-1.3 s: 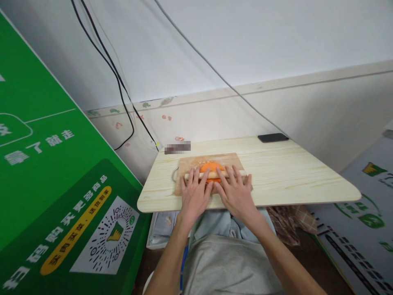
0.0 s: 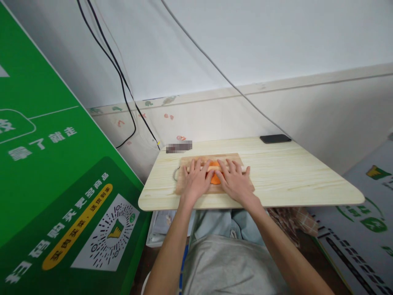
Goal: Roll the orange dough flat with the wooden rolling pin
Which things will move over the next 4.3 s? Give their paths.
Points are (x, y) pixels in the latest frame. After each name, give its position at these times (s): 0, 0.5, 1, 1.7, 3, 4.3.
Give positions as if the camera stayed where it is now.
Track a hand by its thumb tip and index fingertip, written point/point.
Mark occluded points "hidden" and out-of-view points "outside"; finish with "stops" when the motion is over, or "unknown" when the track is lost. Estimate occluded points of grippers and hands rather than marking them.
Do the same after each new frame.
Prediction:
wooden rolling pin: (216, 168) (217, 177) (215, 168) (215, 174) (214, 161) (214, 168)
left hand: (211, 170)/(210, 160) (211, 188)/(211, 172) (210, 165)/(210, 160) (211, 180)/(211, 167) (211, 156)/(207, 149) (209, 167)/(208, 161)
right hand: (218, 170)/(218, 160) (220, 191)/(220, 174) (217, 168)/(218, 158) (221, 181)/(220, 166) (216, 156)/(217, 150) (219, 166)/(219, 161)

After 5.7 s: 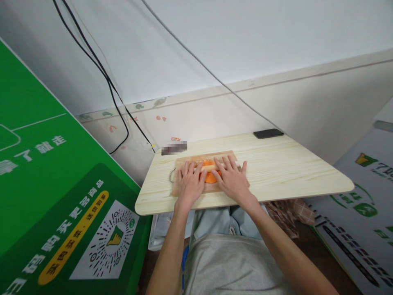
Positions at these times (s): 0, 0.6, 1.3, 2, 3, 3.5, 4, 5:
left hand: (204, 171)/(202, 163) (204, 174)/(203, 166) (203, 157)/(202, 157) (204, 165)/(203, 160) (205, 163)/(203, 157) (204, 159)/(203, 158) (207, 174)/(203, 165) (207, 167)/(204, 164)
right hand: (214, 170)/(214, 158) (214, 174)/(215, 162) (212, 156)/(212, 154) (213, 166)/(213, 157) (213, 166)/(213, 156) (213, 161)/(214, 159) (214, 171)/(218, 165) (214, 165)/(215, 161)

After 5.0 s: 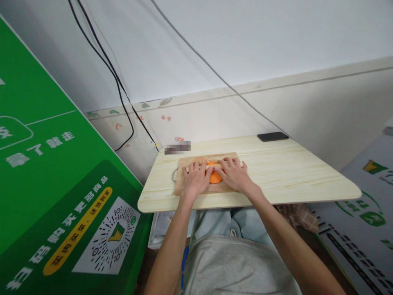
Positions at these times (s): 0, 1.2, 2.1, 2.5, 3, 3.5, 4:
wooden rolling pin: (214, 167) (214, 165) (213, 160) stops
left hand: (210, 168)/(207, 165) (210, 164)/(207, 157) (209, 154)/(207, 156) (208, 152)/(205, 155) (207, 153)/(205, 156) stops
right hand: (217, 166)/(218, 162) (217, 162)/(217, 157) (215, 154)/(218, 155) (215, 152)/(217, 154) (216, 153)/(218, 154) stops

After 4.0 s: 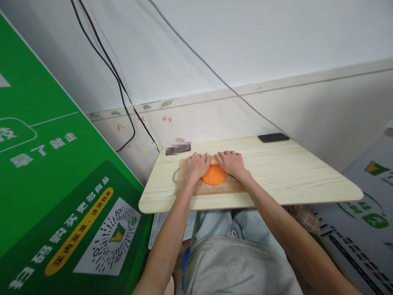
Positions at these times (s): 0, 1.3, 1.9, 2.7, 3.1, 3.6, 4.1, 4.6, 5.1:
wooden rolling pin: (214, 161) (214, 162) (215, 164) (213, 167) (215, 166) (216, 167) (218, 171) (218, 172) (216, 167)
left hand: (208, 156)/(207, 159) (208, 159)/(206, 156) (209, 162)/(206, 156) (205, 161)/(208, 157) (209, 155)/(209, 152) (209, 155)/(209, 151) (210, 170)/(209, 158) (211, 170)/(208, 161) (210, 160)/(208, 158)
right hand: (217, 156)/(219, 157) (217, 157)/(219, 160) (221, 159)/(221, 162) (222, 160)/(219, 156) (221, 158)/(217, 146) (221, 156)/(219, 147) (225, 168)/(222, 152) (225, 167)/(222, 159) (218, 155)/(216, 154)

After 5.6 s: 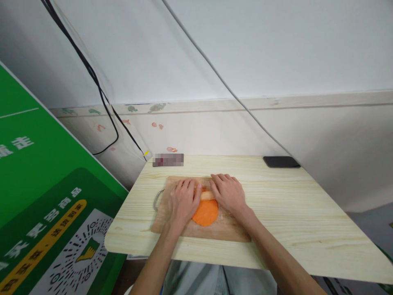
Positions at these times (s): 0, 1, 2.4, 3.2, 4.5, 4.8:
right hand: (213, 180)/(212, 177) (215, 179)/(213, 178) (217, 182)/(217, 188) (217, 181)/(218, 188) (220, 184)/(216, 179) (220, 184)/(216, 180)

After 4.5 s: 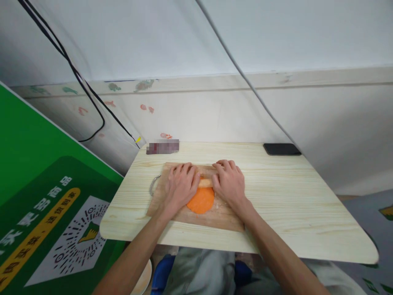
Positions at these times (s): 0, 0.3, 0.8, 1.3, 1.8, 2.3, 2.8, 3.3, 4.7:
wooden rolling pin: (205, 183) (206, 182) (205, 181) (204, 181) (202, 181) (201, 183) (202, 187) (201, 183) (201, 208)
left hand: (197, 173)/(198, 170) (198, 173)/(198, 171) (198, 173)/(197, 174) (196, 173)/(195, 173) (192, 175)/(190, 166) (191, 172)/(192, 166) (191, 178)/(193, 171) (190, 172)/(195, 168) (185, 202)/(191, 185)
right hand: (216, 172)/(213, 167) (217, 172)/(213, 168) (216, 172)/(213, 166) (216, 173)/(213, 167) (217, 176)/(215, 166) (216, 176)/(215, 168) (218, 182)/(217, 180) (216, 177)/(217, 174) (220, 216)/(214, 198)

